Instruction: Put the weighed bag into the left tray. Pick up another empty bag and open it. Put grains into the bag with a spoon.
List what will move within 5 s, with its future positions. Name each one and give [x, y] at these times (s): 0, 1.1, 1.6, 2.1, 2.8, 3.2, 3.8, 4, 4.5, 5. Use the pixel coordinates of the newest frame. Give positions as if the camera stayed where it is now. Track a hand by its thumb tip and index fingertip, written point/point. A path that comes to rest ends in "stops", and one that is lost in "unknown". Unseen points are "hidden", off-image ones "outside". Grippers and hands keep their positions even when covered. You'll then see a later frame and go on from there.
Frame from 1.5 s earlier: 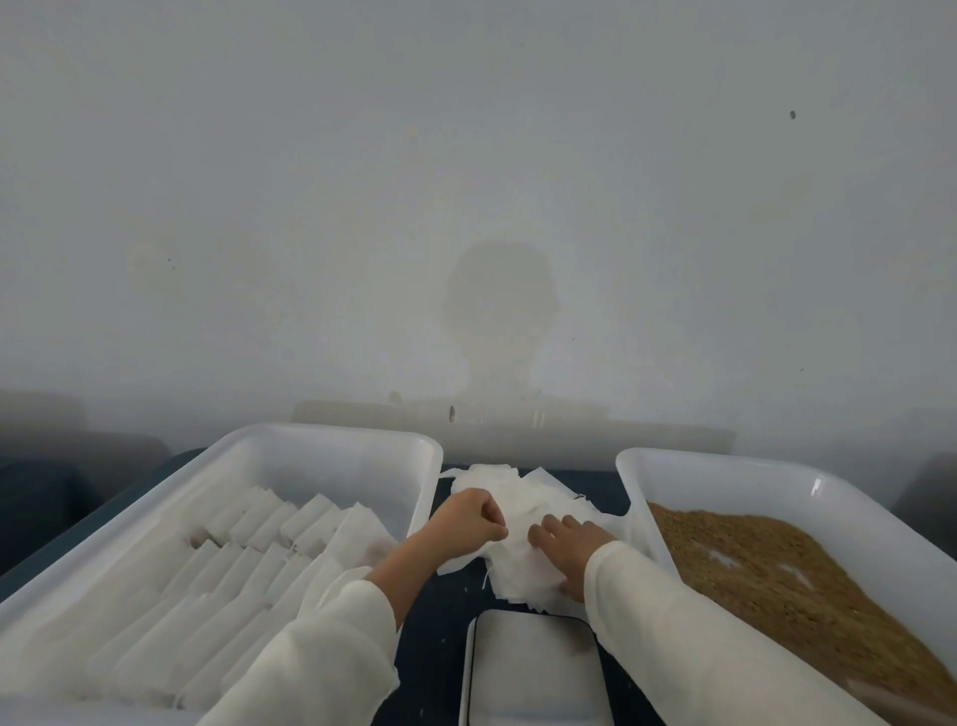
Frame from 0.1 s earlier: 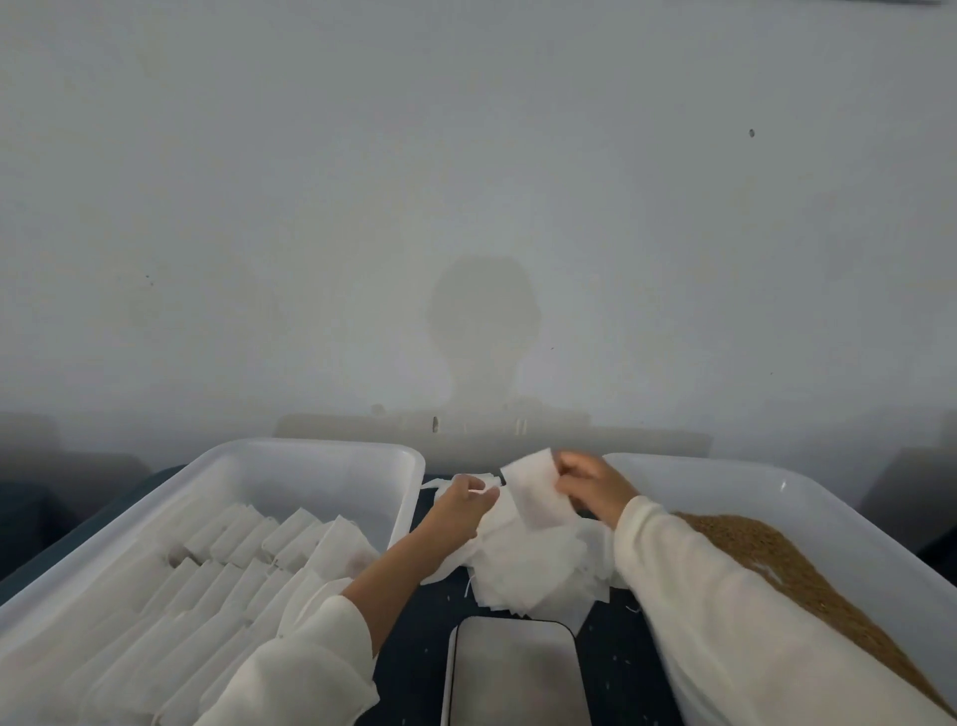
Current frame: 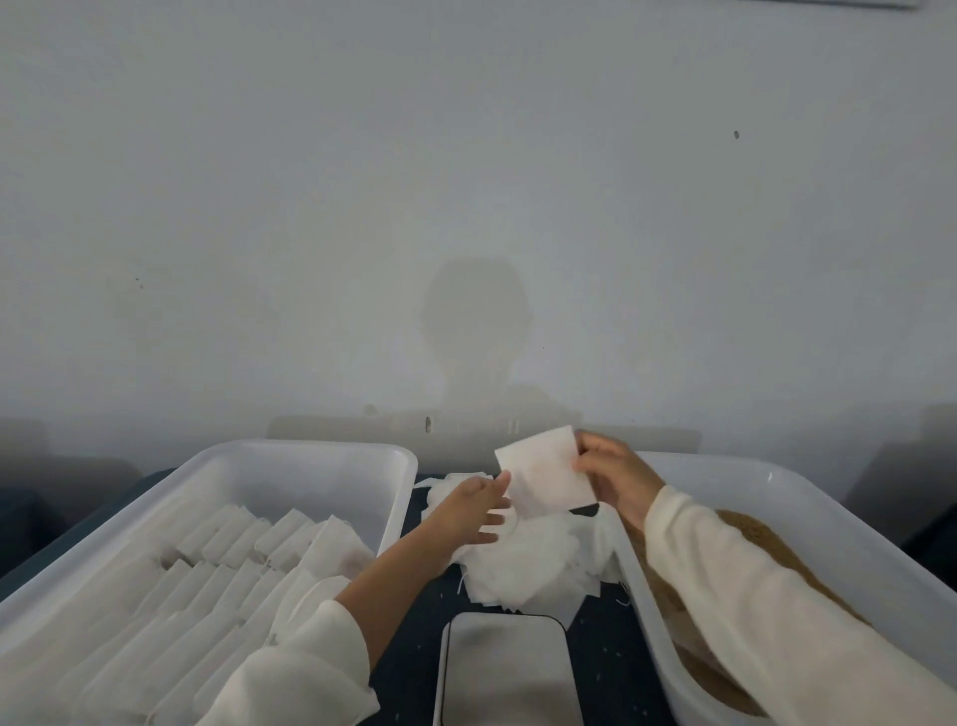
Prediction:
white drawstring filter bag: [544, 473] [774, 629] [772, 633] [774, 639] [735, 601] [725, 608] [711, 585] [709, 610] [718, 601] [709, 631]
clear plastic scoop: hidden hidden hidden hidden [797, 679] [791, 647] [885, 666] [871, 687] [845, 599] [825, 571]
left hand: [516, 475]/[519, 490] [785, 601]/[786, 628] [770, 591]/[781, 626] [758, 622]/[752, 614] [719, 560]/[714, 560] [711, 568]/[703, 567] [707, 579]/[716, 564] [689, 593]/[715, 576] [706, 573]/[716, 565] [733, 591]/[732, 574]
right hand: [574, 465]/[554, 453] [752, 586]/[770, 611] [755, 590]/[763, 608] [781, 623]/[771, 596] [814, 673]/[819, 637] [836, 648]/[847, 641] [941, 648]/[915, 628] [919, 689]/[898, 662] [924, 632]/[918, 605] [889, 565]/[885, 540]

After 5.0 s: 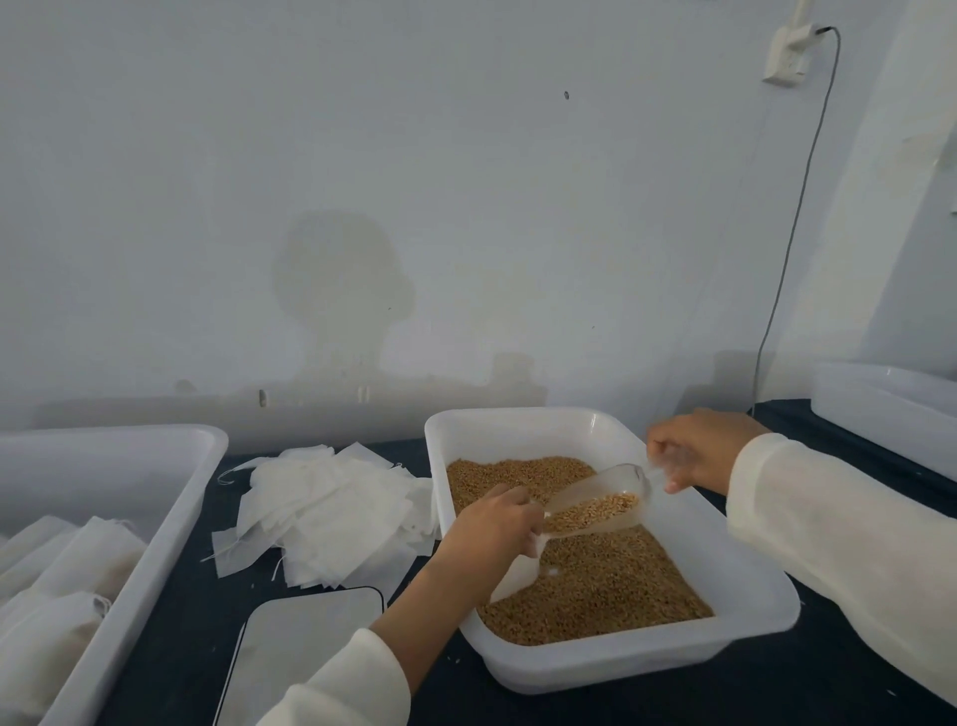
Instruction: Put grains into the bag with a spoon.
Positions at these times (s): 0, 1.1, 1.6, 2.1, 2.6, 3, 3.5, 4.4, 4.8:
white drawstring filter bag: [517, 569] [509, 567] [513, 558] [513, 563] [517, 559] [516, 559] [514, 554] [497, 479] [470, 485]
clear plastic scoop: [609, 498] [586, 587] [607, 541] [581, 490] [576, 483] [603, 528] [584, 607] [542, 613] [542, 613]
left hand: [538, 528]/[540, 513] [530, 527]/[514, 514] [501, 512]/[511, 513] [517, 519]/[518, 518] [517, 520]/[517, 518] [503, 516]/[513, 509] [501, 521]/[514, 501] [472, 474]/[455, 459] [440, 484]/[431, 486]
right hand: [655, 485]/[653, 465] [620, 559]/[610, 546] [660, 550]/[654, 529] [629, 478]/[627, 460] [624, 453]/[614, 446] [654, 513]/[647, 499] [626, 589]/[614, 569] [488, 463]/[496, 450] [456, 471]/[460, 459]

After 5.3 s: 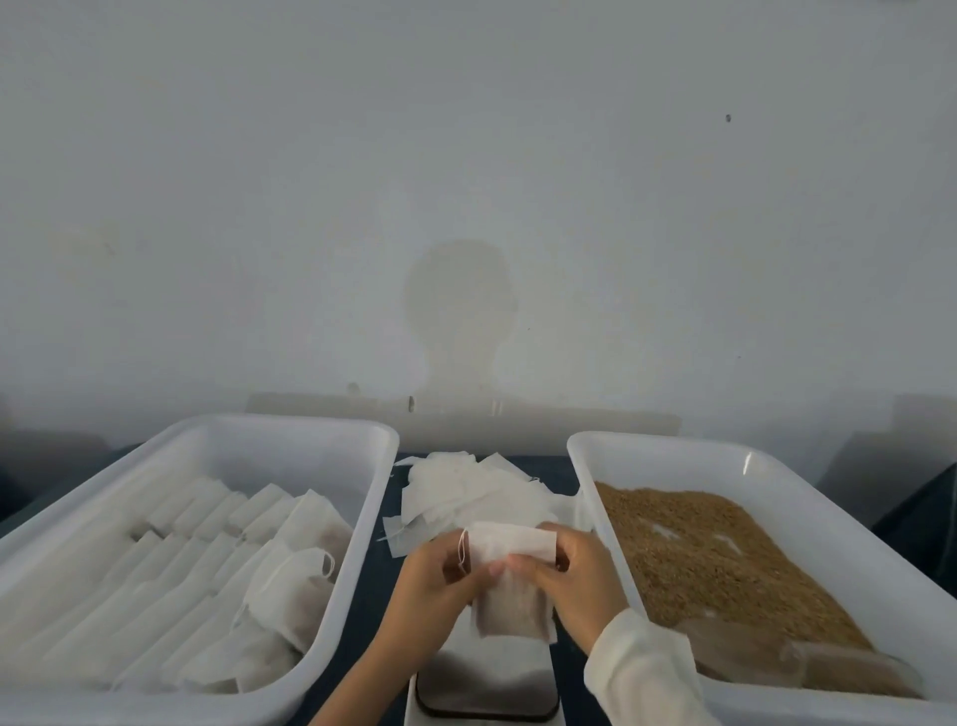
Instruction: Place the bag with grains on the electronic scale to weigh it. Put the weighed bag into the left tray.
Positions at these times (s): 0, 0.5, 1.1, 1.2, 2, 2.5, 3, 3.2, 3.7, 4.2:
white drawstring filter bag: [511, 581] [492, 604] [493, 607] [493, 607] [493, 607] [457, 504] [321, 500] [324, 512] [315, 519] [315, 519]
left hand: [500, 563]/[497, 566] [484, 581]/[471, 579] [432, 568]/[430, 551] [429, 569]/[428, 553] [495, 566]/[469, 531] [444, 479]/[438, 473] [330, 503]/[311, 494] [335, 536]/[318, 527] [354, 452]/[346, 443] [446, 484]/[442, 482]
right hand: [505, 555]/[513, 545] [497, 576]/[497, 570] [549, 581]/[548, 544] [550, 581]/[548, 547] [507, 574]/[515, 549] [447, 485]/[445, 466] [368, 496]/[325, 499] [350, 518]/[326, 526] [477, 474]/[459, 467] [477, 564]/[489, 514]

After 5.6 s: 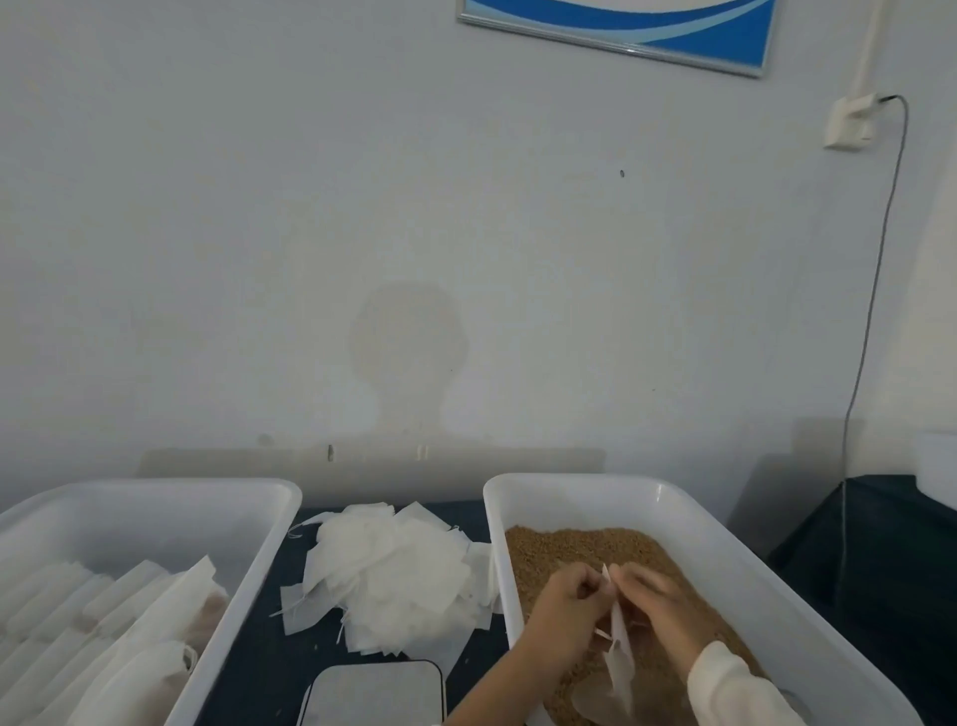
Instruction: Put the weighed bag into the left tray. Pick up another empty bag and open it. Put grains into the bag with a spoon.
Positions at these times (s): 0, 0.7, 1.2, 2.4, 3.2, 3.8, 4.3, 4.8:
white drawstring filter bag: [618, 641] [601, 641] [607, 660] [573, 607] [560, 575] [566, 583] [584, 641] [584, 650]
clear plastic scoop: [636, 701] [636, 701] hidden [650, 696] [653, 609] [653, 607] [667, 578] [657, 569]
left hand: [611, 582]/[606, 599] [610, 588]/[611, 605] [600, 601]/[602, 594] [554, 596]/[571, 559] [548, 585]/[566, 563] [562, 581]/[571, 572] [593, 607]/[590, 597] [598, 609]/[594, 604]
right hand: [604, 575]/[613, 603] [603, 600]/[608, 607] [604, 618]/[615, 597] [709, 671]/[678, 639] [703, 587]/[690, 586] [720, 604]/[697, 598] [739, 554]/[724, 561] [722, 515]/[684, 511]

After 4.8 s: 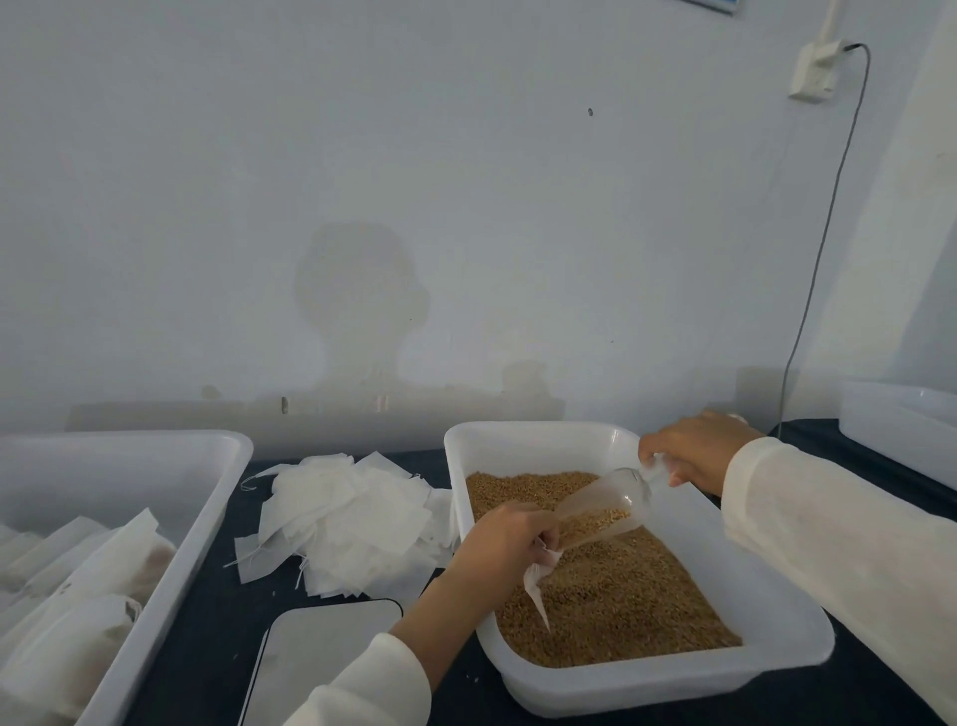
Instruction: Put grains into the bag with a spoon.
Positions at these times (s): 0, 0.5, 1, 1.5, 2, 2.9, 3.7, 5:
white drawstring filter bag: [538, 581] [538, 585] [530, 568] [527, 532] [559, 516] [586, 512] [627, 544] [571, 543]
clear plastic scoop: [609, 504] [603, 504] [638, 502] [618, 568] [609, 573] stops
left hand: [552, 543]/[549, 539] [544, 538]/[549, 535] [518, 517]/[536, 520] [506, 490]/[513, 494] [538, 477]/[541, 483] [568, 500]/[556, 509] [589, 531]/[579, 538] [583, 502]/[583, 504]
right hand: [671, 453]/[636, 451] [658, 452]/[624, 445] [699, 498]/[696, 487] [661, 569]/[656, 554] [566, 499]/[565, 504] [577, 517]/[569, 516] [642, 568]/[622, 538] [574, 521]/[567, 510]

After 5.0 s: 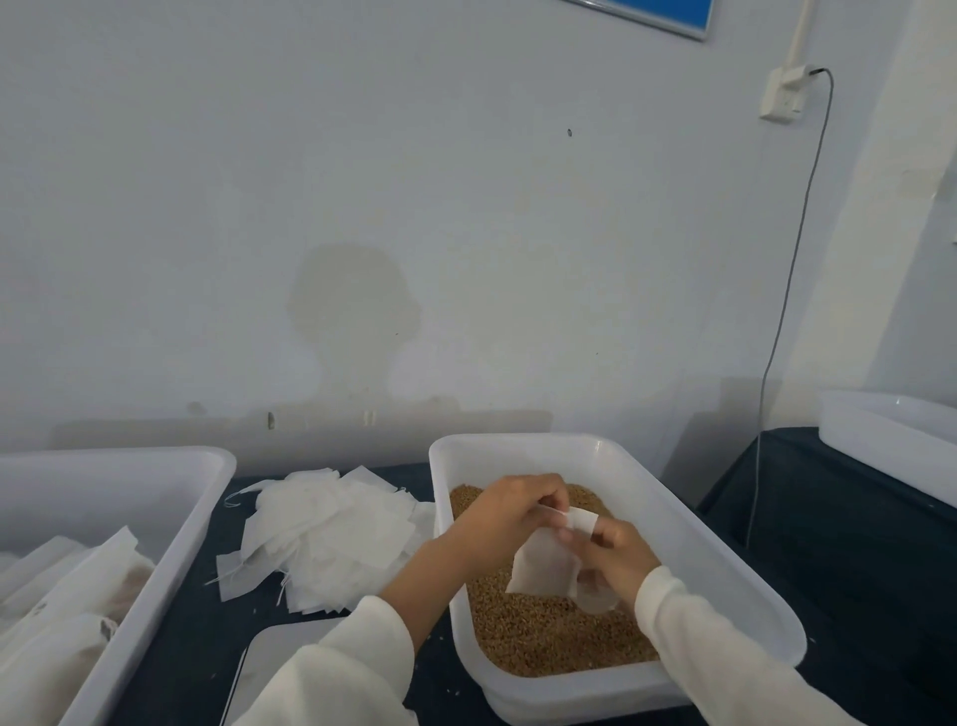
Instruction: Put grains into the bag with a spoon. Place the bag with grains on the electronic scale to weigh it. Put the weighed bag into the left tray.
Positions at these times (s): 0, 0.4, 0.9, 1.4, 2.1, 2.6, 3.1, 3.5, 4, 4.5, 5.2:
white drawstring filter bag: [550, 554] [518, 526] [328, 621] [321, 648] [321, 649] [321, 649] [322, 639] [258, 583] [99, 551] [105, 578] hidden
left hand: [561, 513]/[561, 514] [505, 505]/[504, 500] [321, 603]/[301, 605] [308, 620]/[288, 627] [254, 608]/[251, 592] [253, 616]/[253, 597] [344, 649]/[302, 583] [253, 542]/[247, 532] [90, 533]/[76, 543] [105, 584]/[96, 580] [128, 551]/[97, 526]
right hand: [553, 531]/[548, 520] [518, 491]/[517, 491] [321, 591]/[344, 561] [317, 623]/[325, 634] [367, 620]/[367, 578] [369, 624]/[369, 586] [338, 628]/[343, 586] [263, 541]/[237, 518] [109, 515]/[88, 491] [106, 589]/[127, 568] [153, 582]/[150, 574]

